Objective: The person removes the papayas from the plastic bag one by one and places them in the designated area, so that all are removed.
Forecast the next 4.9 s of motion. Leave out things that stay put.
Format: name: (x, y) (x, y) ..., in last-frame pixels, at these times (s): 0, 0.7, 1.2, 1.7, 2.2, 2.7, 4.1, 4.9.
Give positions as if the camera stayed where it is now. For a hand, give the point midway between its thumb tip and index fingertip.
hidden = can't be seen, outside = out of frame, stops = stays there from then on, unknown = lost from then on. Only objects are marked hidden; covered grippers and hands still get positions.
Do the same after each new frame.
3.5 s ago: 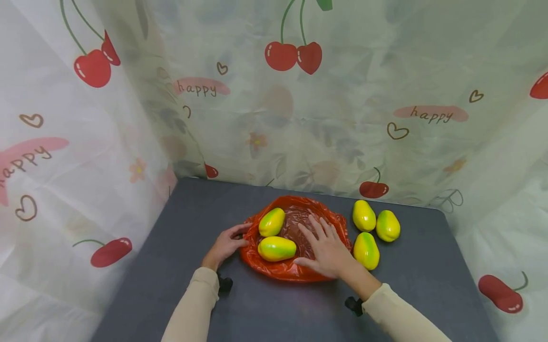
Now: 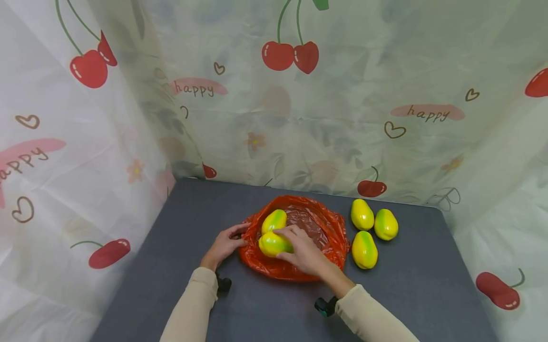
long yellow-green papaya: (277, 244) (291, 236) (302, 230) (318, 226) (337, 226) (357, 228) (393, 250) (391, 256)
right hand: (275, 241) (288, 232) (299, 226) (316, 221) (334, 221) (354, 222) (392, 240) (392, 247)

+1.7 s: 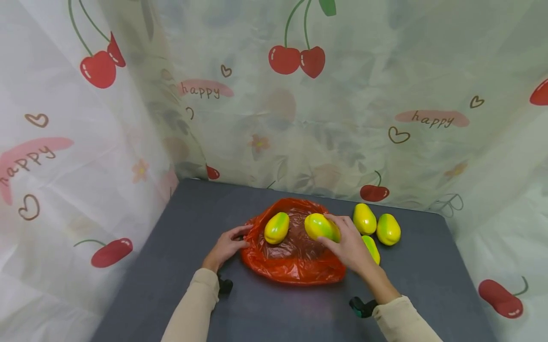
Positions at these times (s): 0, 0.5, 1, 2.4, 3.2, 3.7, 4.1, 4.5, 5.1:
long yellow-green papaya: (322, 229) (340, 229) (360, 232) (396, 254) (394, 261) stops
right hand: (319, 225) (337, 224) (357, 226) (394, 245) (394, 251) (393, 252) (395, 251) (393, 243) (377, 236)

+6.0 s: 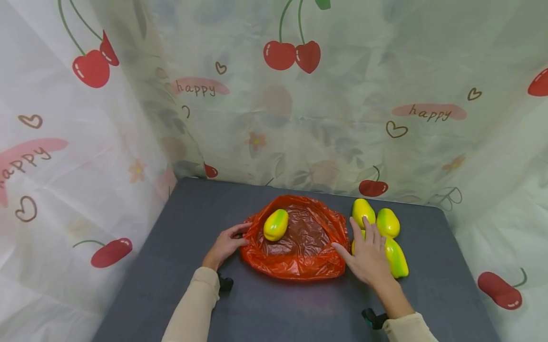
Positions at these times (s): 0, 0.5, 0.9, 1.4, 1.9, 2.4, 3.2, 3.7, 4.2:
right hand: (340, 229) (322, 228) (309, 226) (291, 226) (280, 224) (272, 225) stops

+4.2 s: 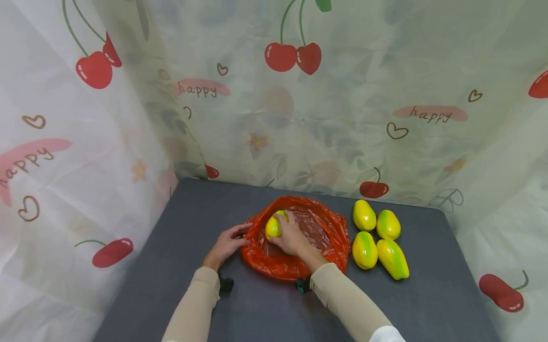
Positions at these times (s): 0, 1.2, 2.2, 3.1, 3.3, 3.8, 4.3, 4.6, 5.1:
short yellow-green papaya: (277, 225) (294, 221) (313, 218) (337, 219) (343, 219) (357, 217) (375, 218) (386, 218) (401, 224)
right hand: (272, 224) (289, 221) (308, 218) (332, 216) (337, 216) (351, 214) (368, 214) (378, 215) (393, 221)

